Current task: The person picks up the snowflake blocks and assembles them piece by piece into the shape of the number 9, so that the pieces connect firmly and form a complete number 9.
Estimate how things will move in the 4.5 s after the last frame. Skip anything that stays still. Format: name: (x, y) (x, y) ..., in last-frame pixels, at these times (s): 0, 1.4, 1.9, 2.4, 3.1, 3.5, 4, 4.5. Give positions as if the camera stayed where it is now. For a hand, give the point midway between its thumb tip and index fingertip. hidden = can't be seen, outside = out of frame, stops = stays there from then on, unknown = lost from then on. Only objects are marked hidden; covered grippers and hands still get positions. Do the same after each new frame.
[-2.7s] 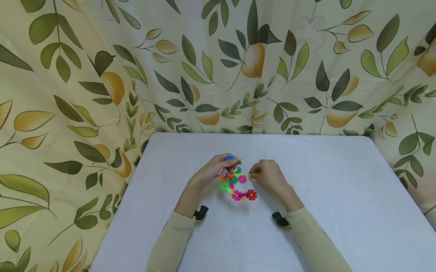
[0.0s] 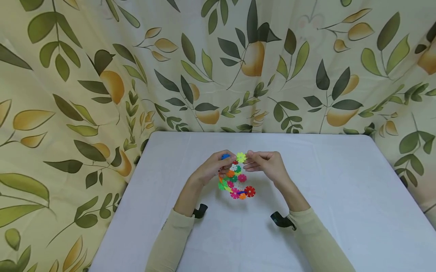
yellow snowflake block: (241, 157) (233, 158) (236, 160) (236, 160) (236, 160) (229, 154) (229, 155) (225, 156)
pink snowflake block: (243, 178) (243, 163) (244, 161) (245, 161) (243, 161) (238, 159) (236, 162) (234, 161)
right hand: (254, 156) (253, 164) (254, 163) (255, 163) (253, 164) (251, 164) (245, 169) (251, 165)

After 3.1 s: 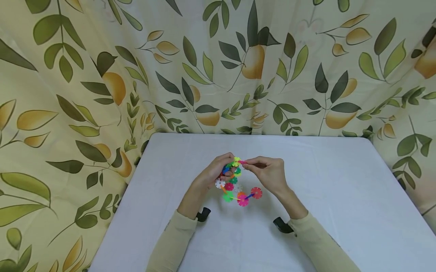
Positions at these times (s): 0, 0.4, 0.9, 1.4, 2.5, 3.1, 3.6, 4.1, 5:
yellow snowflake block: (236, 162) (229, 156) (229, 156) (225, 157) (224, 158) (226, 160) (221, 158) (222, 158) (217, 154)
pink snowflake block: (243, 162) (238, 160) (236, 163) (234, 162) (233, 160) hidden hidden hidden hidden
teal green snowflake block: (238, 171) (238, 171) (239, 170) (241, 168) (243, 160) (240, 162) (237, 159) (237, 162) (232, 154)
yellow snowflake block: hidden hidden hidden (239, 172) (239, 172) (239, 172) (239, 172) (239, 171) (240, 160)
right hand: (252, 166) (251, 165) (245, 171) (250, 167) (253, 159) (251, 161) (249, 156) (247, 172) (250, 161)

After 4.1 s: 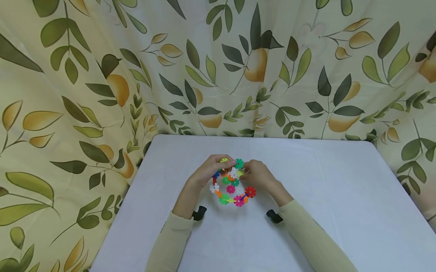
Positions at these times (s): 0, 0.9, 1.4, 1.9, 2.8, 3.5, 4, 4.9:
yellow snowflake block: (223, 160) (219, 156) (221, 165) (222, 166) (225, 171) (218, 170) (214, 171) (212, 173)
teal green snowflake block: (239, 164) (234, 156) (235, 157) (235, 158) (236, 161) (229, 160) (223, 157) (219, 158)
yellow snowflake block: (241, 174) (242, 162) (243, 161) (242, 161) (243, 162) (236, 161) (232, 161) (228, 163)
white snowflake block: (234, 173) (234, 173) (234, 173) (234, 173) (234, 173) (234, 173) (234, 174) (241, 160)
right hand: (249, 175) (252, 164) (253, 162) (252, 163) (252, 166) (254, 165) (242, 176) (252, 160)

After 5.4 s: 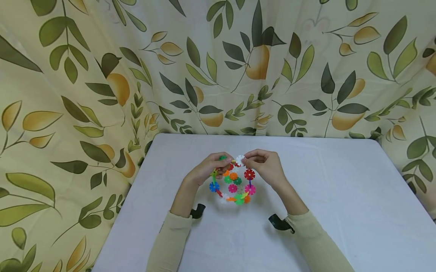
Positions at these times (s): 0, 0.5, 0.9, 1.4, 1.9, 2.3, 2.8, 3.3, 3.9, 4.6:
teal green snowflake block: (223, 158) (224, 159) (226, 161) (218, 158) (217, 161) (215, 165) (218, 166) stops
white snowflake block: (240, 159) (239, 162) (239, 164) (234, 159) (230, 157) (229, 156) (230, 158) stops
orange snowflake block: (233, 176) (233, 176) (233, 176) (233, 176) (232, 175) (248, 167) (244, 158) (239, 158) (239, 156) (237, 160)
right hand: (252, 159) (251, 161) (249, 162) (252, 152) (240, 174) (249, 172) (254, 159) (250, 159) stops

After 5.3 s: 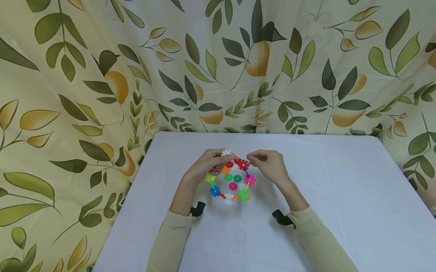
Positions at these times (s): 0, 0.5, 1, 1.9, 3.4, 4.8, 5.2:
yellow snowflake block: (211, 178) (211, 177) (207, 180) (215, 182) (215, 182) (213, 184) (217, 185)
orange snowflake block: (247, 196) (247, 195) (248, 188) (244, 157) (241, 157) (236, 157) (236, 153)
white snowflake block: (235, 170) (235, 170) (235, 170) (235, 170) (235, 170) (248, 155) (247, 151)
right hand: (255, 157) (253, 194) (256, 183) (256, 155) (256, 154) stops

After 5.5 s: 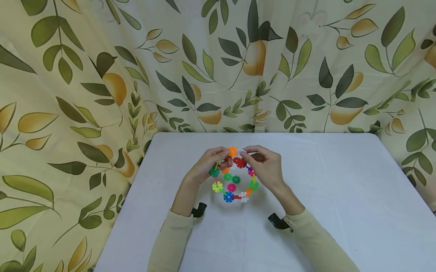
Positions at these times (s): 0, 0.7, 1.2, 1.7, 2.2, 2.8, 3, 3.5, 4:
yellow snowflake block: (217, 187) (219, 189) (215, 192) (214, 191) (214, 190) (216, 190) (218, 191) (222, 190) (226, 191)
right hand: (250, 153) (250, 155) (249, 157) (248, 155) (247, 165) (251, 159) (253, 158) (254, 156) (256, 154)

